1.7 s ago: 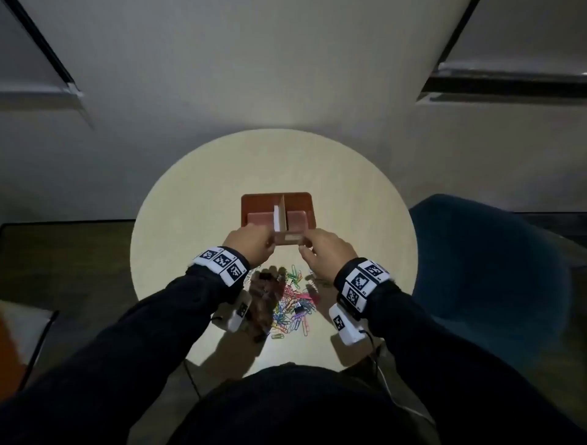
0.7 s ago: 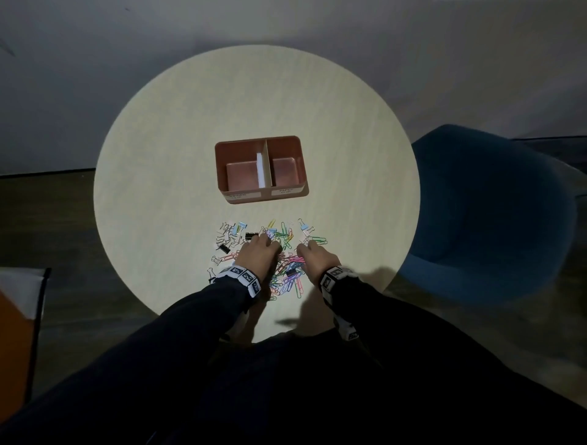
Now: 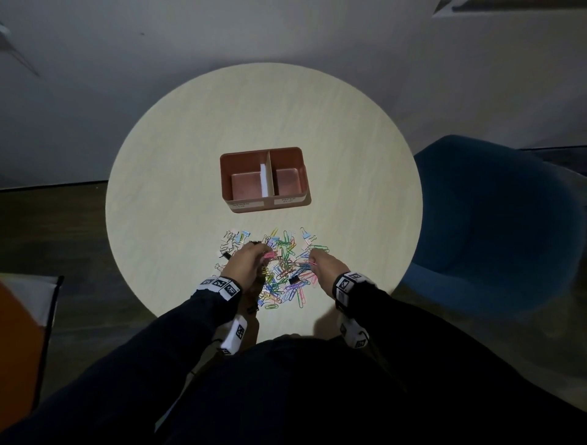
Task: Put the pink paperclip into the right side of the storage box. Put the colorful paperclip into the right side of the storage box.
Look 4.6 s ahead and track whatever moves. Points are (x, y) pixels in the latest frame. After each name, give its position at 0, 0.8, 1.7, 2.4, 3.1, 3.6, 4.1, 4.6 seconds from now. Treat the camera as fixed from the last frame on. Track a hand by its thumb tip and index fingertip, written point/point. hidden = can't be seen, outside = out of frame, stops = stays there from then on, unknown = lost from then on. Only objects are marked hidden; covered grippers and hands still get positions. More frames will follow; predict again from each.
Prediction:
pink paperclips: (270, 255) (270, 245) (287, 155) (294, 183) stops
small bunch of blue paperclips: (305, 265) (299, 244) (297, 167) hidden hidden hidden hidden hidden
left hand: (260, 256)/(271, 252) (266, 239)/(268, 241) (276, 150)/(284, 153) (278, 185)/(282, 188) (285, 286)/(281, 255) (282, 279)/(282, 267) (284, 273)/(277, 270) (274, 270)/(269, 269)
right hand: (316, 265)/(314, 262) (307, 242)/(300, 243) (309, 171)/(303, 166) (309, 185)/(304, 182) (313, 276)/(320, 249) (309, 279)/(311, 265) (323, 272)/(315, 266) (313, 285)/(315, 272)

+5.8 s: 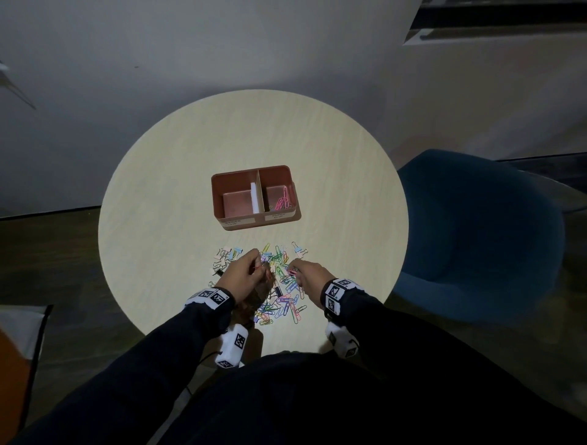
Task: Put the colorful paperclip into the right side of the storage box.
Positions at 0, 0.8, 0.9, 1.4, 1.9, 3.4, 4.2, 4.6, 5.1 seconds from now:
left hand: (262, 269)/(255, 271) (270, 186)/(268, 184) (272, 187)/(269, 183) (269, 196)/(271, 188) (282, 265)/(281, 257) (268, 271)/(265, 277) (265, 290)/(271, 284) (263, 282)/(259, 288) (260, 289)/(256, 287)
right hand: (305, 276)/(290, 271) (289, 188)/(282, 183) (291, 190)/(283, 187) (291, 193)/(285, 194) (298, 266)/(300, 259) (293, 291)/(294, 271) (298, 290)/(297, 283) (299, 283)/(300, 280) (310, 294)/(288, 275)

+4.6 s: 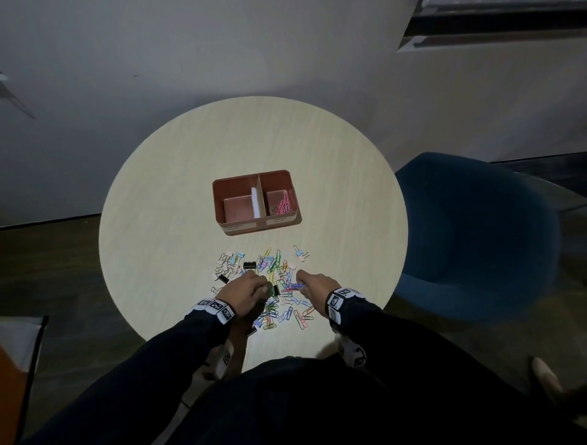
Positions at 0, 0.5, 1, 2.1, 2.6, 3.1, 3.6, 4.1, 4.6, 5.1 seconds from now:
bunch of purple and blue paperclips: (295, 286) (293, 283) hidden (284, 245) (284, 193) hidden hidden hidden hidden hidden
green and yellow paperclips: hidden hidden hidden hidden hidden hidden (279, 262) (279, 262) (275, 265) (294, 268)
left hand: (266, 286)/(263, 292) (263, 293)/(259, 291) (253, 322)/(253, 303) (265, 232)/(260, 243) (266, 197)/(267, 194) (273, 204)/(275, 199) (268, 272)/(268, 263) (269, 277)/(266, 263) (262, 271)/(263, 268) (253, 269)/(263, 271)
right hand: (302, 286)/(303, 284) (313, 296)/(291, 279) (294, 300)/(290, 283) (292, 232)/(284, 234) (293, 197)/(287, 199) (296, 203)/(290, 202) (292, 262)/(281, 246) (285, 273)/(282, 258) (290, 268)/(288, 266) (304, 266)/(299, 273)

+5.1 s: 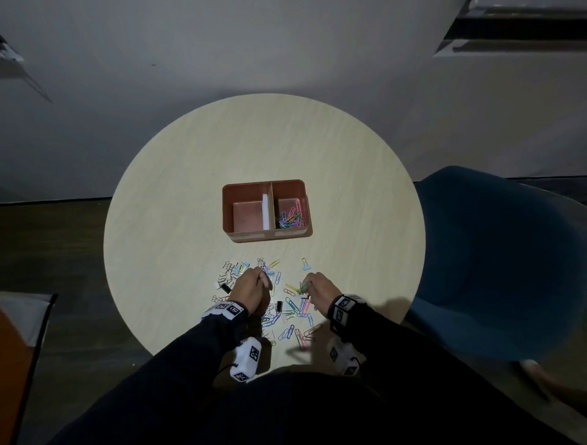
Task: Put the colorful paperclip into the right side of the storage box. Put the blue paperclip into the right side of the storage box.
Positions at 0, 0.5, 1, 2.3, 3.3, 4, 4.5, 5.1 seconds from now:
green and yellow paperclips: (299, 289) (307, 293) (323, 285) (299, 200) hidden hidden hidden hidden
left hand: (256, 283)/(267, 287) (291, 315)/(291, 290) (292, 299)/(288, 298) (278, 203)/(279, 202) (265, 274)/(261, 275) (262, 284)/(262, 282) (262, 287)/(258, 279) (258, 284)/(254, 286)
right hand: (310, 284)/(304, 291) (310, 281)/(319, 293) (307, 281)/(324, 291) (304, 199)/(297, 198) (308, 257)/(311, 253) (286, 275)/(276, 260) (291, 283)/(287, 272) (307, 292)/(295, 290)

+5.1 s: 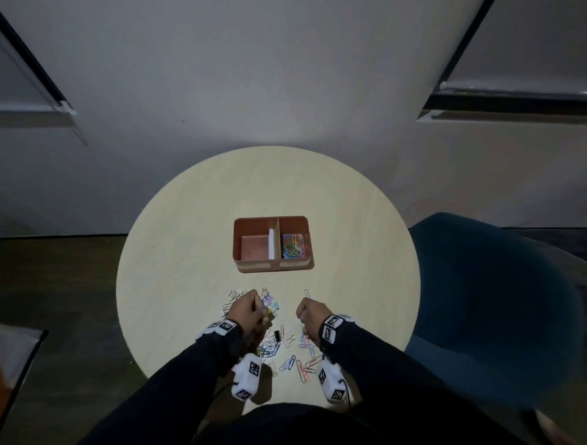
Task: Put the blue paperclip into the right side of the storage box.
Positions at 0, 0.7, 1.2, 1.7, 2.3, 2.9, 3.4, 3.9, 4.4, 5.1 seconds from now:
bunch of blue paperclips: hidden hidden hidden hidden hidden (276, 293) (289, 227) (289, 237) (289, 248) hidden
bunch of colorful paperclips: hidden hidden hidden (298, 351) (293, 336) (289, 286) (300, 234) (298, 236) hidden hidden
left hand: (262, 310)/(259, 310) (257, 326)/(258, 336) (259, 322)/(247, 342) (261, 340)/(254, 343) (263, 341)/(263, 338) (272, 293)/(265, 299) (285, 226)/(281, 232) (290, 238)/(291, 235) (279, 242)/(281, 247) (232, 306)/(229, 295)
right hand: (309, 320)/(297, 318) (292, 366)/(298, 345) (301, 369)/(305, 351) (312, 362)/(310, 344) (303, 343)/(296, 341) (292, 286)/(289, 289) (305, 234)/(299, 234) (304, 238)/(300, 236) (298, 245)/(290, 242) (269, 303)/(261, 303)

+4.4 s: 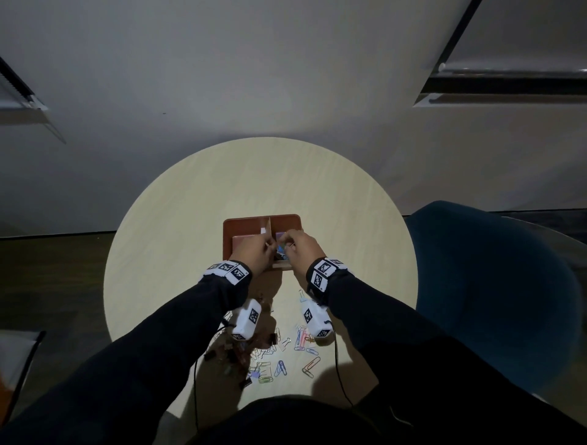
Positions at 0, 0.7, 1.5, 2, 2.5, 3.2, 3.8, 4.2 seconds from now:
left hand: (270, 245)/(272, 250) (224, 311)/(221, 299) (236, 300)/(235, 297) (240, 292)/(239, 296) (235, 309)/(246, 308) (231, 326)/(233, 321) (227, 351)/(230, 344) (232, 362)/(241, 354)
right hand: (291, 247)/(282, 245) (262, 308)/(255, 307) (262, 301)/(265, 296) (263, 295)/(266, 290) (282, 304)/(273, 291) (254, 351)/(254, 328) (259, 348)/(254, 341) (274, 331)/(266, 333)

